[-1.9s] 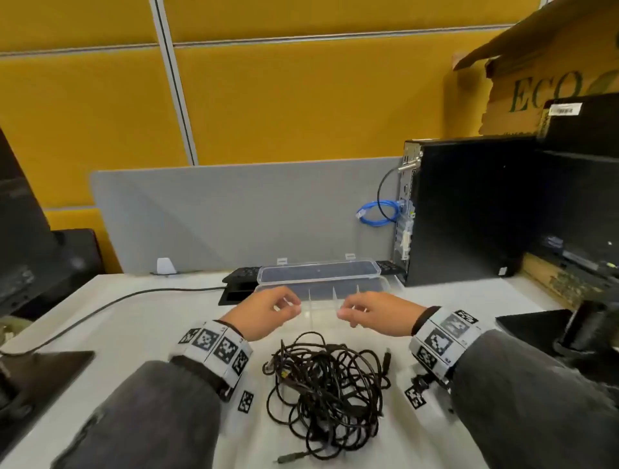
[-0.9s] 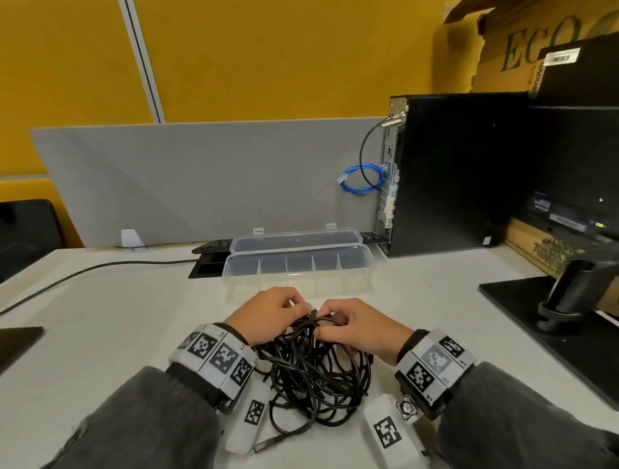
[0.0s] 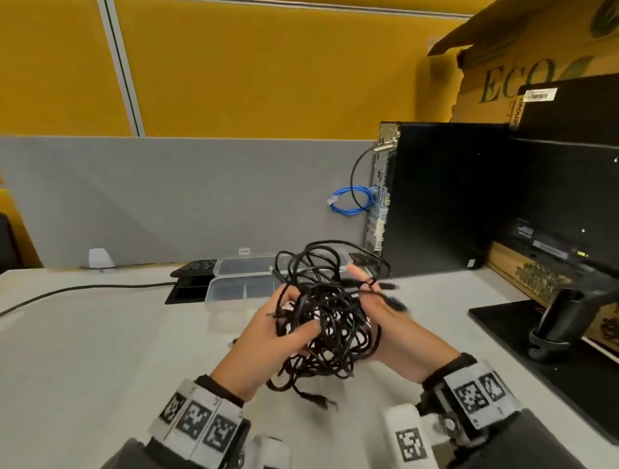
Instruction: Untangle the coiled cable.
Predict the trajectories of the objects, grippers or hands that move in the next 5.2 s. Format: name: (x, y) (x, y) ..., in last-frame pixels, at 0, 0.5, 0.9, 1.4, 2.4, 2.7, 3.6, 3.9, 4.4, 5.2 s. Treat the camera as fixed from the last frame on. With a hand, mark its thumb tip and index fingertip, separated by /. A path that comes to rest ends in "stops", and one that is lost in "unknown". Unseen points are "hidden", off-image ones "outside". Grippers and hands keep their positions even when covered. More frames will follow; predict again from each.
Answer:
tangled black cable bundle: (324, 319) (342, 312) (326, 328) (333, 328) (298, 299) (280, 297) (298, 310) (298, 313) (298, 323) (313, 366)
left hand: (321, 318)/(318, 295) (296, 338)/(313, 295) (324, 339)/(319, 333) (293, 314)/(314, 318) (255, 299)/(268, 288) (237, 289)/(247, 292) (256, 302)/(265, 305) (263, 311)/(271, 310) (283, 294)/(277, 313) (315, 349)/(310, 302)
right hand: (357, 283)/(342, 267) (364, 288)/(380, 290) (344, 325)/(347, 295) (392, 264)/(388, 235) (482, 220)/(478, 248) (439, 264)/(442, 301) (365, 273)/(360, 270) (360, 274)/(355, 268) (327, 275)/(331, 292) (312, 260)/(306, 265)

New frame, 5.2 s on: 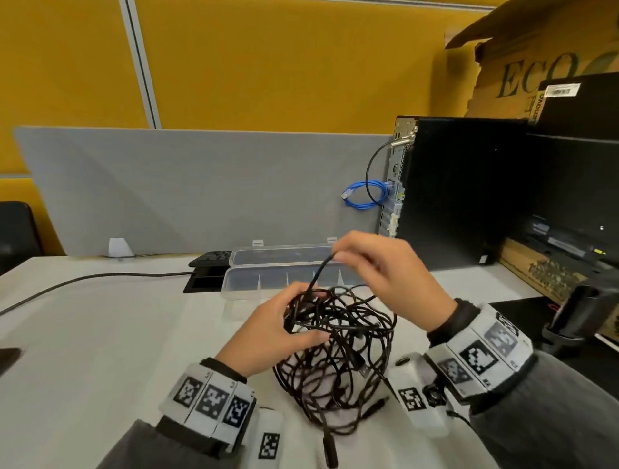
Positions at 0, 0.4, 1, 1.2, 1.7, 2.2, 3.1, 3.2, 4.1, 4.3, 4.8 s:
tangled black cable bundle: (336, 353) (331, 367) (322, 368) (312, 368) (303, 335) (315, 307) (317, 331) (316, 331) (333, 336) (333, 340) (344, 334)
left hand: (336, 337)/(330, 292) (324, 320)/(322, 303) (315, 329)/(320, 295) (299, 320)/(302, 305) (273, 285)/(281, 282) (286, 331)/(285, 288) (284, 293)/(297, 285) (281, 286)/(292, 288) (278, 247)/(260, 213) (336, 264)/(330, 270) (313, 239)/(300, 186)
right hand: (335, 251)/(329, 256) (373, 250)/(362, 226) (390, 227)/(390, 251) (477, 199)/(474, 208) (407, 287)/(405, 272) (368, 281)/(366, 292) (365, 309)/(356, 302) (371, 312)/(361, 296) (342, 283)/(348, 294) (333, 279)/(341, 291) (352, 280)/(360, 292)

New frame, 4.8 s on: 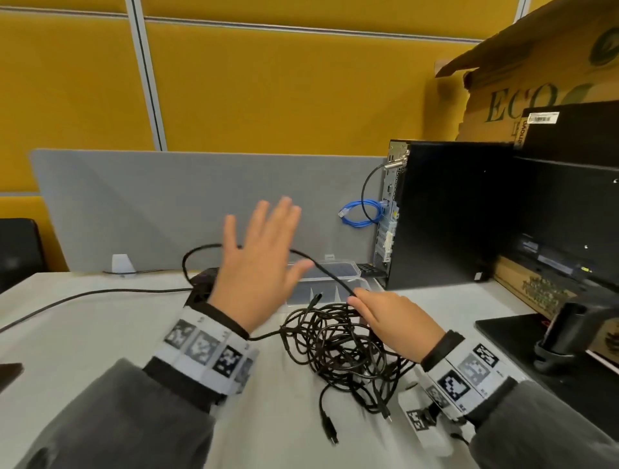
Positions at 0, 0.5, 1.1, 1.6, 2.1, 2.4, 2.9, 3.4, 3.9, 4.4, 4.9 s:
tangled black cable bundle: (339, 350) (343, 346) (361, 349) (361, 338) (323, 334) (319, 329) (331, 338) (315, 384) (290, 371) (270, 356) (270, 345)
left hand: (309, 257)/(297, 207) (255, 219)/(269, 233) (233, 276)/(235, 259) (300, 299)/(298, 317) (254, 276)/(255, 298) (241, 279)/(247, 299) (258, 294)/(271, 304) (328, 360)/(318, 293) (277, 321)/(286, 311) (259, 303)/(264, 307) (247, 297)/(247, 303)
right hand: (347, 297)/(355, 309) (361, 308)/(365, 325) (381, 301)/(372, 309) (393, 275)/(383, 281) (368, 278)/(341, 279) (354, 309)/(342, 308) (337, 310)/(330, 314) (299, 316)/(303, 322) (343, 249)/(354, 243) (331, 337)/(324, 331) (429, 230)/(420, 245)

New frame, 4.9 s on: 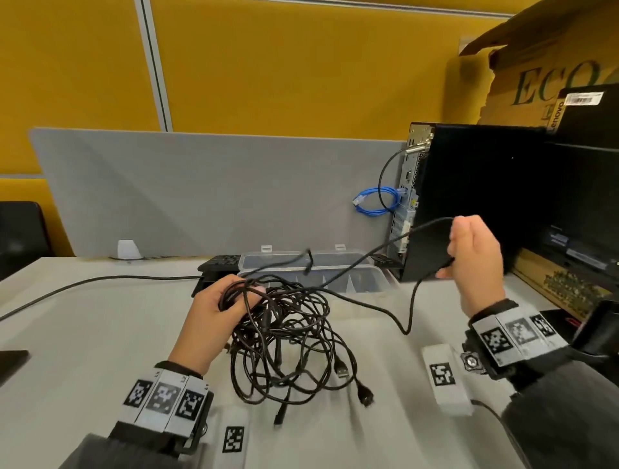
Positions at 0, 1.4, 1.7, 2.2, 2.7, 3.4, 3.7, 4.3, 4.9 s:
tangled black cable bundle: (285, 338) (280, 346) (293, 331) (276, 339) (308, 336) (323, 352) (329, 362) (312, 324) (313, 316)
left hand: (261, 288)/(262, 295) (268, 288)/(264, 296) (261, 281)/(259, 293) (267, 289)/(271, 287) (298, 329)/(282, 273) (291, 310)/(307, 303) (299, 322)/(310, 307) (270, 292)/(280, 278) (294, 331)/(300, 285)
right hand: (457, 220)/(448, 236) (309, 315)/(314, 322) (428, 231)/(424, 248) (390, 273)/(388, 260) (343, 293)/(329, 297) (354, 291)/(343, 290) (345, 301)/(331, 294) (337, 324)/(341, 333) (334, 313)/(343, 296)

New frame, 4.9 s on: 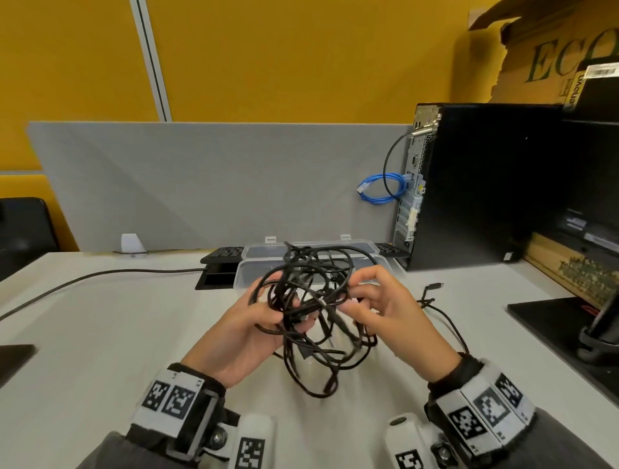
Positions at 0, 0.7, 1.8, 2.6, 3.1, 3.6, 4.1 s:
tangled black cable bundle: (315, 308) (321, 320) (283, 323) (323, 377) (311, 375) (311, 372) (324, 377)
left hand: (295, 324)/(301, 275) (295, 303)/(300, 280) (253, 273)/(261, 266) (344, 366)/(347, 310) (335, 337)/(334, 323) (331, 326)/(325, 318) (339, 324)/(334, 325)
right hand: (337, 304)/(347, 286) (346, 288)/(353, 288) (336, 296)/(322, 308) (313, 331)/(313, 333) (457, 188)/(444, 201) (324, 306)/(340, 317) (394, 229)/(381, 226)

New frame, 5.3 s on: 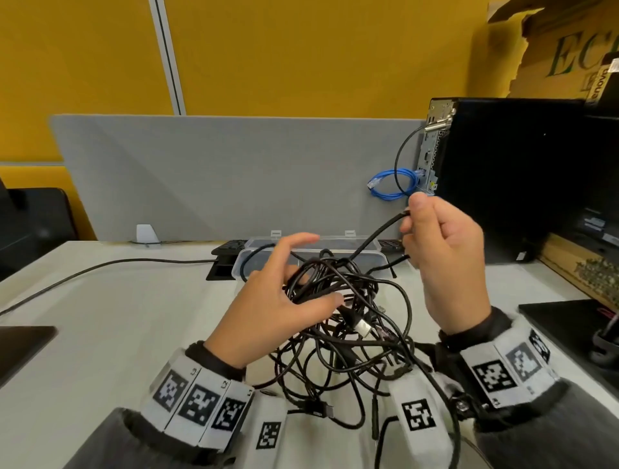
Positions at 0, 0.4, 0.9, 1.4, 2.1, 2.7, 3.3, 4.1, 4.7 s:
tangled black cable bundle: (339, 334) (313, 334) (315, 353) (325, 360) (309, 337) (316, 363) (316, 368) (337, 385) (319, 378)
left hand: (345, 296)/(328, 240) (331, 305)/(294, 285) (297, 279)/(306, 307) (314, 303)/(309, 315) (267, 257)/(269, 289) (299, 289)/(301, 308) (294, 280)/(311, 287) (329, 349)/(316, 337) (289, 286)/(275, 310)
right hand: (417, 196)/(401, 232) (335, 268)/(330, 276) (328, 294)/(316, 301) (328, 306)/(325, 314) (338, 286)/(316, 291) (323, 307)/(313, 312) (312, 291)/(310, 302) (323, 262)/(330, 288) (385, 233)/(376, 234)

